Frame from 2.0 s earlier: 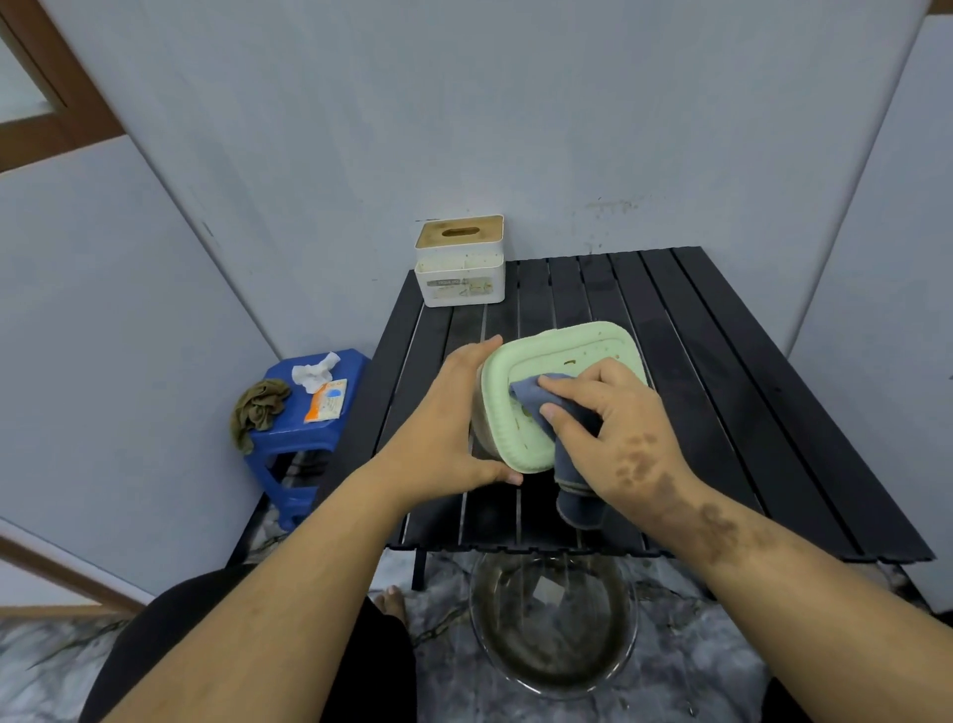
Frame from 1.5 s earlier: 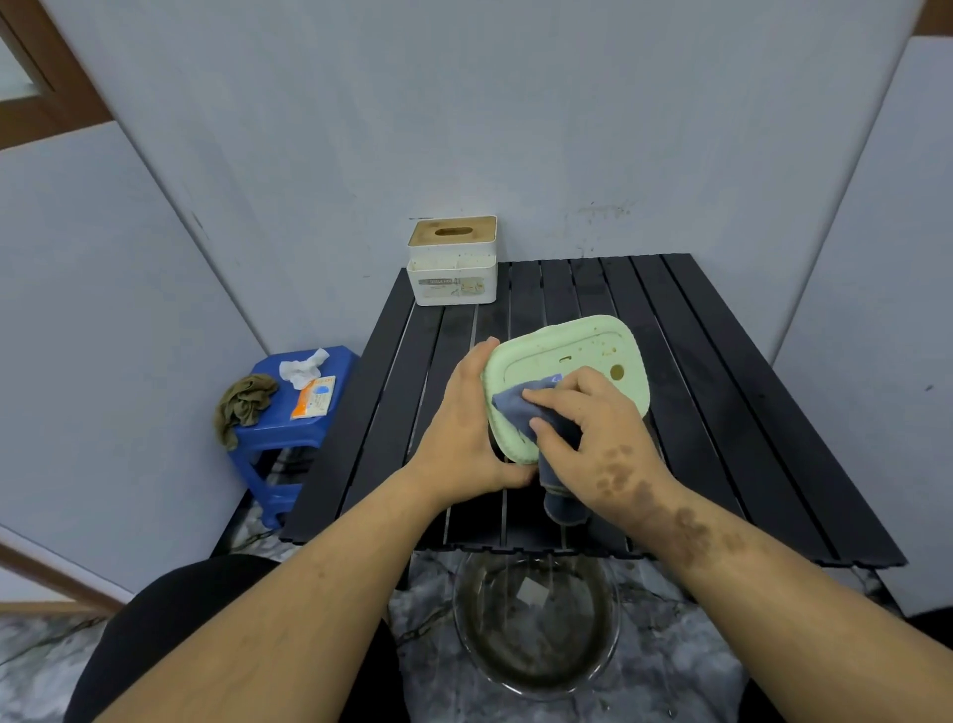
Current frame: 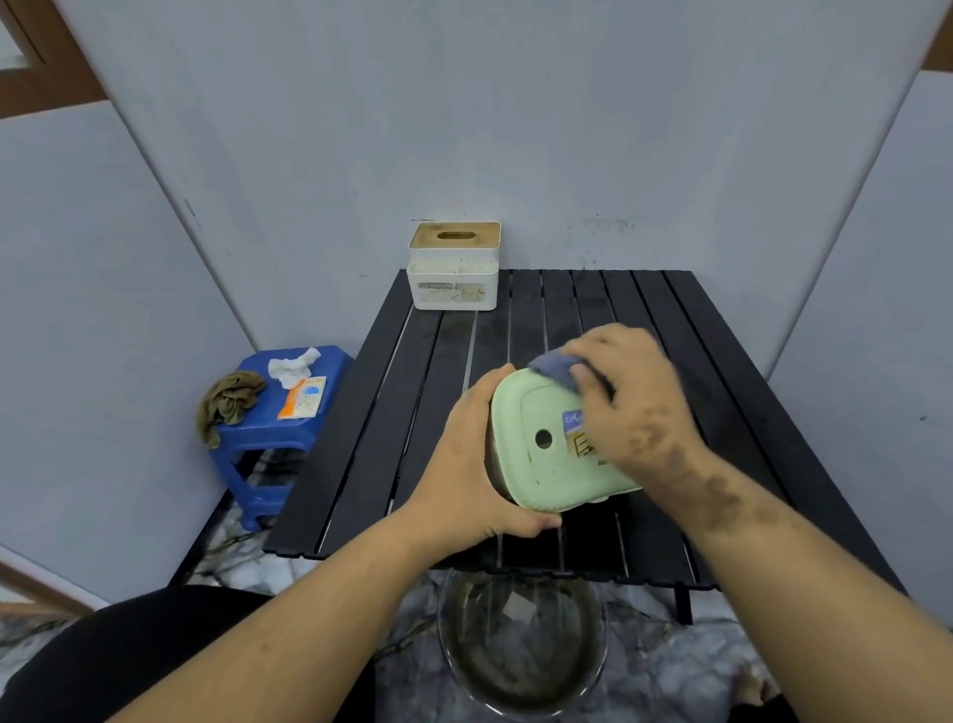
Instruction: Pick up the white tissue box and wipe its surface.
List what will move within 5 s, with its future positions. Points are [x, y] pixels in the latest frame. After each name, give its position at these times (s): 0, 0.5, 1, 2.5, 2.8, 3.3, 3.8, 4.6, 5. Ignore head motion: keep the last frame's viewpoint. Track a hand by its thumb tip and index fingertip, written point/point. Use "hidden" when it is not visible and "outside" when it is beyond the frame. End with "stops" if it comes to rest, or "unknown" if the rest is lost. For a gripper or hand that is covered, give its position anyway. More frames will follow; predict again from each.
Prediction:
white tissue box with green base: [566, 437] [565, 422] [559, 412] [544, 424] [549, 420] [547, 423] [538, 422] stops
blue cloth: [563, 370] [512, 404] [518, 442] [600, 434] [549, 439] [639, 424] [614, 414] [600, 426] [608, 429]
left hand: [552, 524]/[517, 375] [549, 506]/[503, 365] [535, 484]/[518, 381] [534, 499]/[504, 390] [547, 501]/[512, 389] [532, 500]/[499, 394] [529, 483]/[491, 391] [527, 465]/[481, 383] [530, 470]/[486, 387]
right hand: [581, 367]/[562, 357] [531, 418]/[506, 403] [534, 454]/[504, 446] [602, 434]/[584, 424] [565, 439]/[548, 439] [628, 421]/[616, 410] [614, 428]/[609, 429] [615, 426]/[595, 429] [632, 443]/[606, 430]

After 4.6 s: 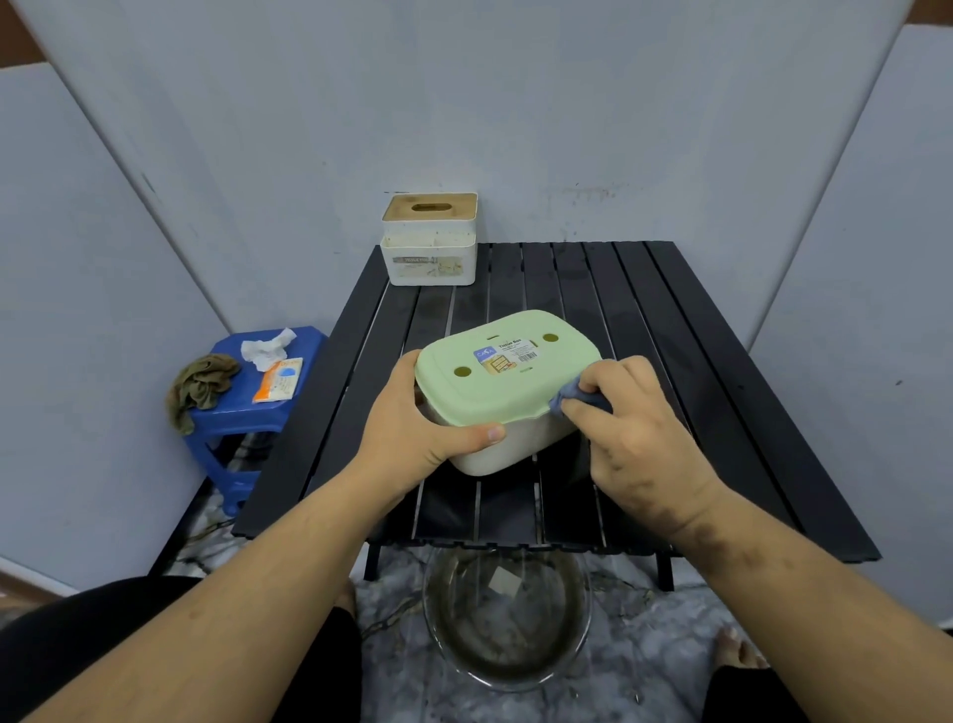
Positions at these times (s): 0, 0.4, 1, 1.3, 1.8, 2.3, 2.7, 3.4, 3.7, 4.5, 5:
white tissue box with green base: [508, 389] [512, 389] [525, 390] [532, 399] [551, 415] [520, 401] [526, 404] [532, 412] [539, 416] [536, 381] [548, 388]
blue cloth: [576, 397] [584, 400] [555, 438] [540, 385] [509, 370] [624, 422] [634, 415] [545, 358] [507, 380] [573, 451] [615, 415]
left hand: [501, 438]/[454, 356] [505, 443]/[459, 359] [514, 478]/[480, 373] [512, 492]/[488, 360] [516, 513]/[495, 361] [494, 495]/[465, 354] [494, 500]/[467, 353] [510, 498]/[490, 355] [508, 492]/[492, 348] [523, 470]/[484, 325] [526, 476]/[523, 348]
right hand: [590, 395]/[572, 399] [609, 412]/[582, 400] [549, 411]/[533, 398] [537, 394]/[525, 384] [505, 387]/[491, 377] [609, 390]/[610, 354] [622, 381]/[623, 355] [560, 369]/[531, 345] [533, 396]/[495, 376] [564, 442]/[568, 414] [615, 380]/[621, 349]

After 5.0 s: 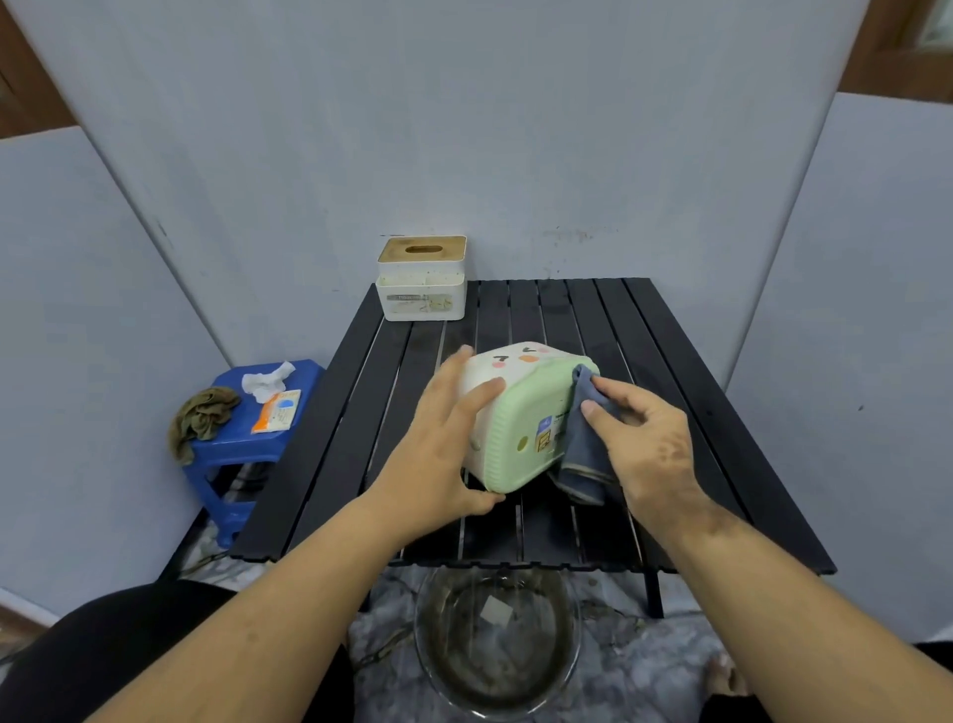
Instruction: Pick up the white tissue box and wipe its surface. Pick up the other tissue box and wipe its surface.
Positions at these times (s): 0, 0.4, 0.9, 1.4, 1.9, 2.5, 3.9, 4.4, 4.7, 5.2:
white tissue box with green base: [524, 414] [521, 402] [530, 404] [537, 420] [570, 440] [578, 441] [553, 268] stops
blue cloth: [587, 440] [570, 445] [617, 410] [617, 427] [662, 462] [663, 461] [603, 251] [611, 266] [612, 259] [472, 264]
left hand: [506, 497]/[500, 378] [513, 486]/[499, 365] [471, 459]/[508, 379] [499, 475]/[523, 417] [569, 486]/[573, 432] [559, 452]/[544, 385] [555, 271]/[525, 252] [558, 272]/[526, 254] [531, 274]/[499, 248] [407, 296]/[367, 257]
right hand: [586, 407]/[591, 379] [572, 409]/[579, 379] [610, 373]/[611, 349] [602, 393]/[601, 370] [654, 412]/[642, 401] [652, 446]/[670, 422] [577, 278]/[592, 239] [601, 278]/[603, 247] [615, 254]/[607, 231] [468, 262]/[462, 246]

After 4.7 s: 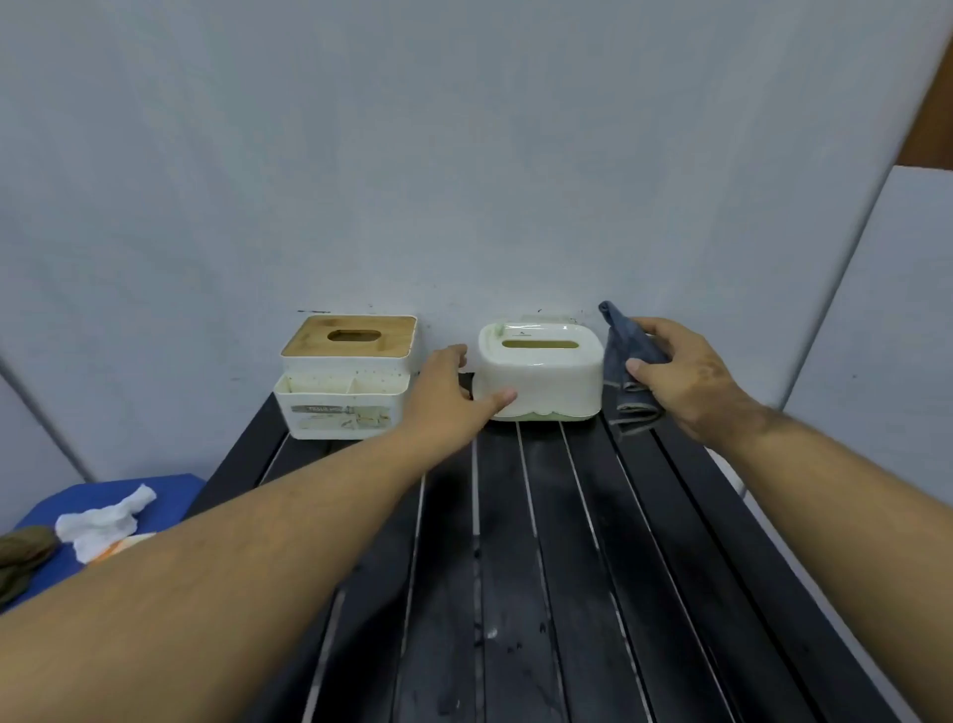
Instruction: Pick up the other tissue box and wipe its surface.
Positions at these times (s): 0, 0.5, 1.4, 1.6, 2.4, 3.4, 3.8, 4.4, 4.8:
tissue box with wooden lid: [347, 377] [349, 378] [401, 445] [475, 609] outside outside outside outside outside
blue cloth: [627, 370] [423, 366] [505, 431] [665, 651] outside outside outside [468, 662] [426, 640]
left hand: [510, 387]/[464, 341] [325, 407]/[271, 345] [366, 502]/[336, 410] outside/[372, 541] outside outside outside outside outside
right hand: [632, 363]/[619, 329] [417, 365]/[410, 339] [437, 511]/[481, 388] outside/[612, 576] outside outside outside/[453, 687] [436, 671]/[430, 640] [409, 646]/[398, 630]

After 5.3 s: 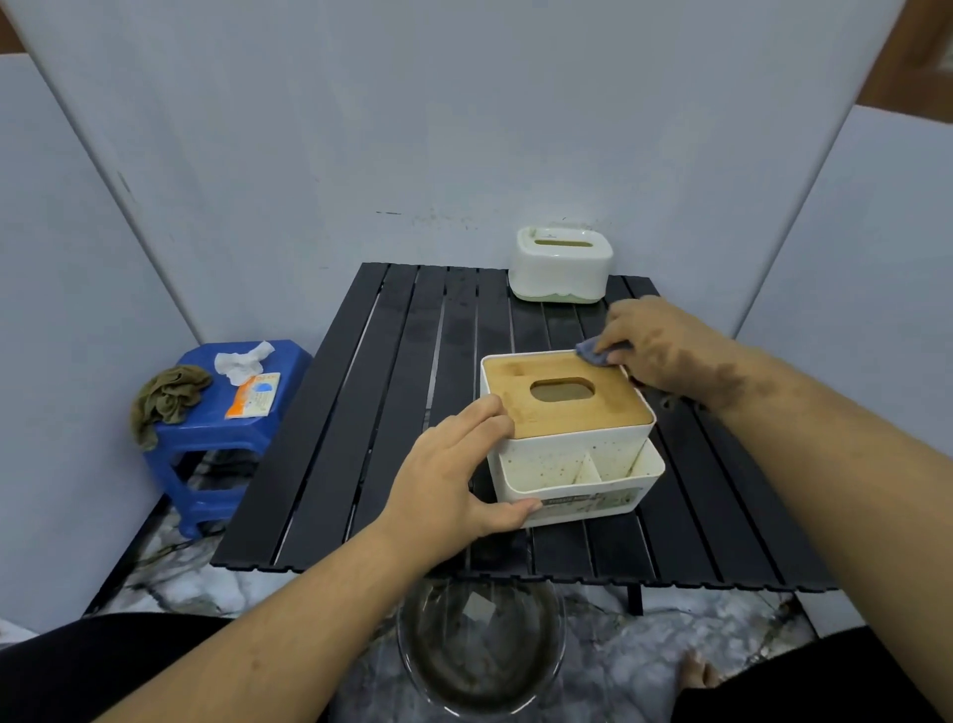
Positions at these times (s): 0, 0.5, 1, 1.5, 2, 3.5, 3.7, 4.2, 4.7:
tissue box with wooden lid: [569, 437] [568, 438] [572, 439] [572, 438] [569, 438] [572, 436] [571, 431] [562, 417] [564, 404]
blue cloth: [602, 352] [502, 363] [612, 378] [629, 415] [610, 409] [643, 408] [643, 412] [647, 416] [668, 405]
left hand: [543, 504]/[514, 437] [539, 505]/[513, 439] [544, 504]/[522, 438] [545, 502]/[526, 437] [544, 503]/[516, 439] [540, 501]/[519, 433] [525, 484]/[509, 421] [520, 461]/[522, 433] [521, 391]/[534, 386]
right hand: [599, 354]/[591, 352] [514, 361]/[505, 360] [623, 381]/[599, 377] [641, 421]/[617, 414] [618, 411]/[599, 403] [651, 423]/[624, 407] [650, 428]/[622, 411] [646, 427]/[624, 407] [644, 402]/[629, 380]

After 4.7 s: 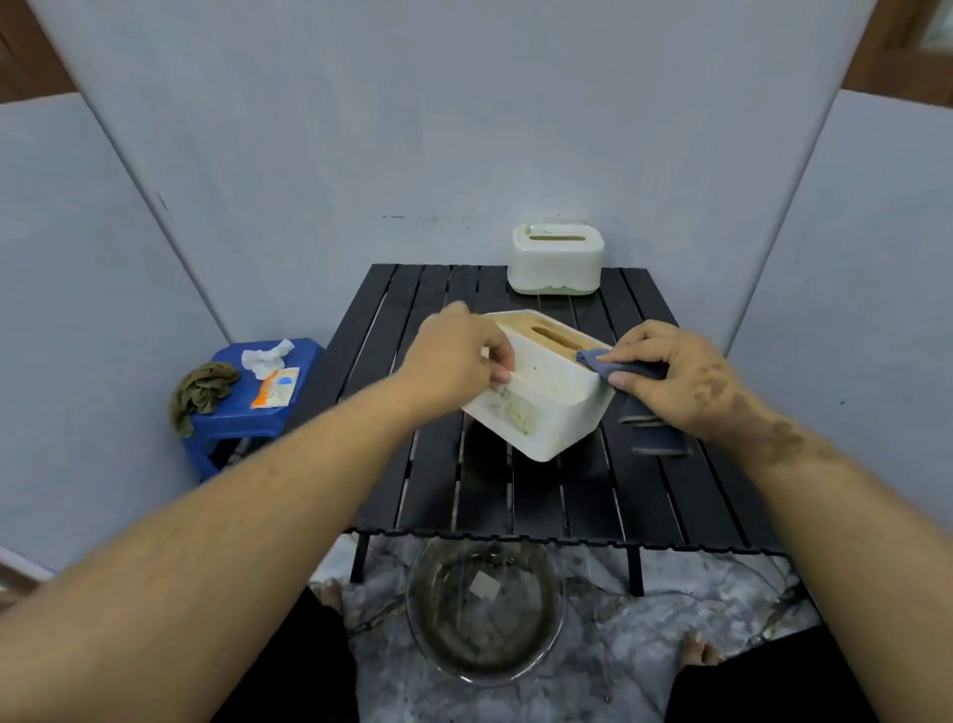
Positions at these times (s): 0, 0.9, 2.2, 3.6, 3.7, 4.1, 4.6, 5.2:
tissue box with wooden lid: [539, 383] [505, 395] [476, 391] stops
blue cloth: [633, 382] [590, 437] [554, 361] [554, 342] [537, 337] [534, 347] [554, 360] [547, 342]
left hand: [502, 373]/[510, 367] [475, 340]/[472, 327] [452, 406]/[457, 355] stops
right hand: [612, 380]/[597, 360] [565, 416]/[554, 393] [531, 361]/[524, 336] [510, 341]/[510, 325] [494, 346]/[499, 329] [500, 360]/[495, 334] [544, 364]/[528, 341] [527, 341]/[524, 326]

